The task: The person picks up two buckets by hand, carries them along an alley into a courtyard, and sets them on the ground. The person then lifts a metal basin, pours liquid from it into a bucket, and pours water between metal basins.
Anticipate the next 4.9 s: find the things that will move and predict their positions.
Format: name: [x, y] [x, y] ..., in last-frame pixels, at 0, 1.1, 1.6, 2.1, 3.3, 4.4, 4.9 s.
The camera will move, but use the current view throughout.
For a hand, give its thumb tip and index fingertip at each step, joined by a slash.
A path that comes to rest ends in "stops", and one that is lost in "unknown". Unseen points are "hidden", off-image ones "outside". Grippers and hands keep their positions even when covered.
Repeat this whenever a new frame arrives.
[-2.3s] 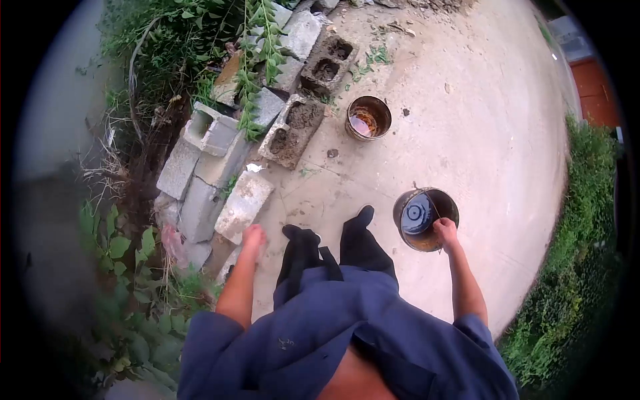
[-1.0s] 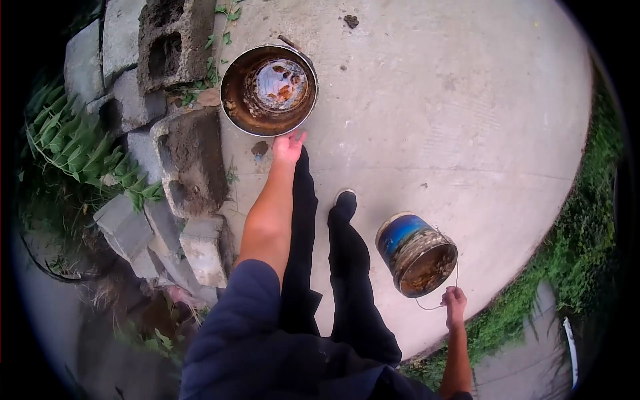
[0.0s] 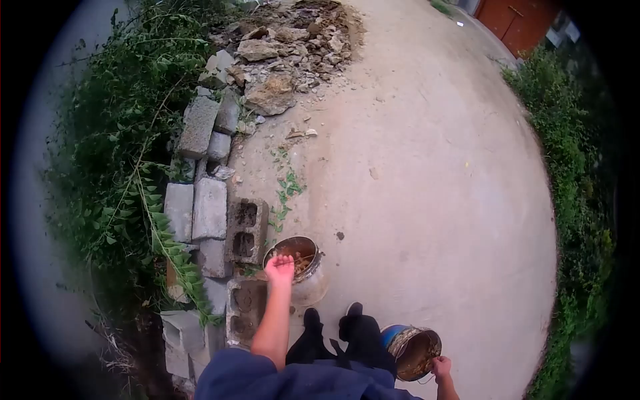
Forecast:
blue metal bucket: [411, 351] [475, 166] [472, 100] [452, 53] outside outside outside
white rusty metal bucket: [299, 270] [351, 116] [367, 50] [375, 33] outside outside outside
left hand: [276, 257]/[277, 258] [329, 108]/[331, 108] [353, 55]/[355, 54] [360, 38]/[362, 37] outside outside outside
right hand: [434, 359]/[433, 361] [486, 173]/[485, 173] [477, 104]/[477, 104] [460, 54]/[460, 54] outside outside outside

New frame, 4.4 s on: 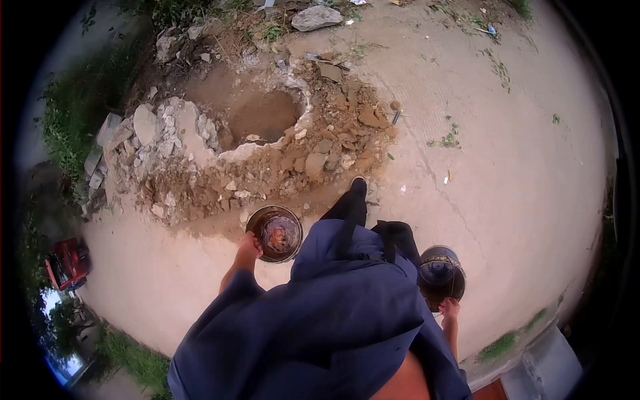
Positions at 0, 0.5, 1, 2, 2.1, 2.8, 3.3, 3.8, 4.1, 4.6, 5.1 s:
blue metal bucket: [441, 277] [505, 164] [495, 62] outside outside outside outside outside outside outside outside
white rusty metal bucket: [274, 234] [316, 204] [386, 144] [399, 63] [406, 63] [374, 67] [384, 64] [374, 60] [346, 42] outside outside
left hand: [254, 233]/[251, 239] [299, 224]/[300, 230] [363, 161]/[367, 160] [398, 83]/[405, 75] [404, 80]/[409, 73] [389, 89]/[397, 82] [386, 82]/[392, 75] [379, 78]/[382, 71] [339, 51]/[343, 48] outside/[305, 1] outside
right hand: [445, 298]/[446, 298] [515, 181]/[515, 183] [511, 65]/[514, 67] outside outside outside outside outside outside outside outside

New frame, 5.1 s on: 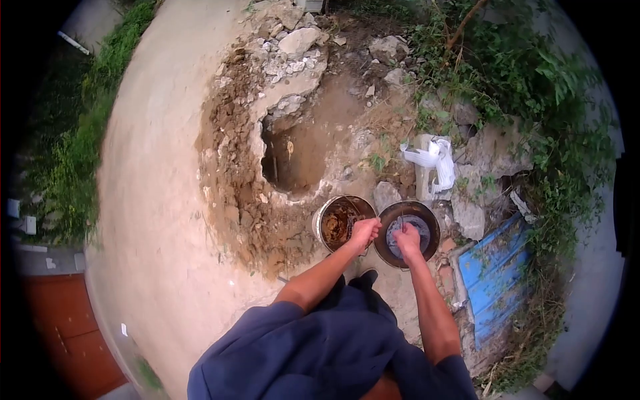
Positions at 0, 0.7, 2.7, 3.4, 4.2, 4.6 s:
blue metal bucket: [407, 233] [388, 225] [256, 214] [274, 246] [266, 246] [264, 249]
white rusty metal bucket: [344, 224] [326, 232] hidden [257, 288] [253, 291] [259, 302]
left hand: [377, 221]/[378, 226] [361, 221]/[362, 225] [225, 250]/[237, 251] [243, 271]/[243, 275] [238, 275]/[240, 279] [237, 284]/[237, 288]
right hand: [396, 233]/[397, 231] [388, 236]/[386, 228] [601, 206]/[599, 215] [472, 162]/[473, 146] [419, 293]/[419, 295] [417, 286]/[416, 285]

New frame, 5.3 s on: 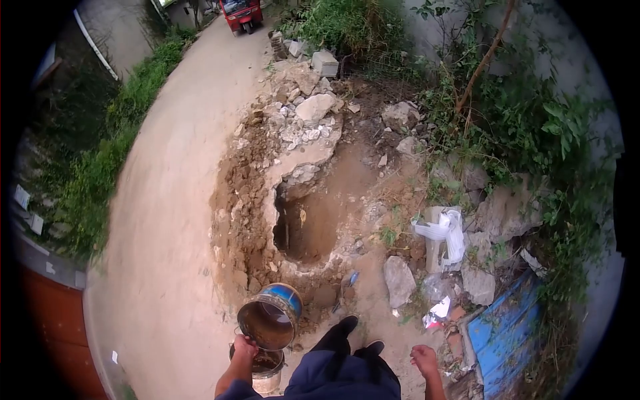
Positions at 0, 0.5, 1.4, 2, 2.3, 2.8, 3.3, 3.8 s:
blue metal bucket: [270, 316] [311, 262] [381, 266] [375, 252] [376, 253] [382, 263] [384, 264] [381, 268]
white rusty metal bucket: [262, 368] [287, 309] [344, 302] [332, 292] [326, 291] [324, 291] [324, 287] [323, 294]
left hand: [244, 336]/[246, 339] [292, 285]/[292, 286] [367, 273]/[372, 273] [363, 264]/[367, 265] [363, 261]/[368, 263] [366, 264]/[370, 267] [368, 265]/[372, 268] [365, 268]/[369, 272]
right hand: [413, 352]/[412, 350] [328, 334]/[325, 331] [356, 342]/[347, 337] [350, 341]/[345, 336] [344, 344]/[340, 339] stops

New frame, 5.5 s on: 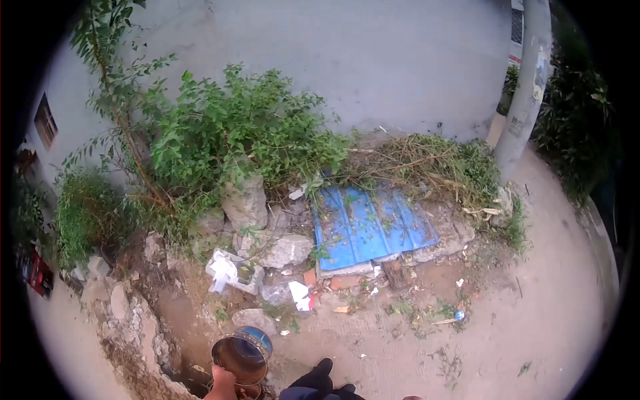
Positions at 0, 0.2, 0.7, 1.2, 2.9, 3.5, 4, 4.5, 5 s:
blue metal bucket: [243, 354] [271, 336] [368, 282] [468, 274] hidden [552, 174] [536, 157] [522, 139] [506, 122]
white rusty metal bucket: [252, 392] [268, 377] [345, 335] [448, 306] hidden hidden [545, 166] [532, 149] [516, 129]
left hand: [220, 365]/[229, 364] [253, 349]/[259, 355] [334, 297]/[336, 299] [447, 266]/[450, 269] unknown
right hand: outside outside outside [505, 386]/[500, 387] unknown

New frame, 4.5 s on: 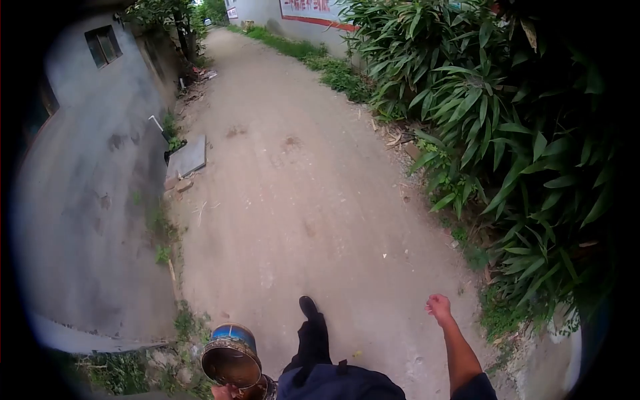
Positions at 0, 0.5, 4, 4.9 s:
blue metal bucket: [231, 357] [219, 261] [217, 55] hidden
white rusty metal bucket: [262, 389] [243, 289] [223, 54] hidden
left hand: [218, 381]/[224, 382] [205, 283]/[208, 283] [217, 54]/[216, 56] unknown
right hand: [428, 305]/[427, 303] [373, 275]/[371, 275] [259, 48]/[259, 49] unknown

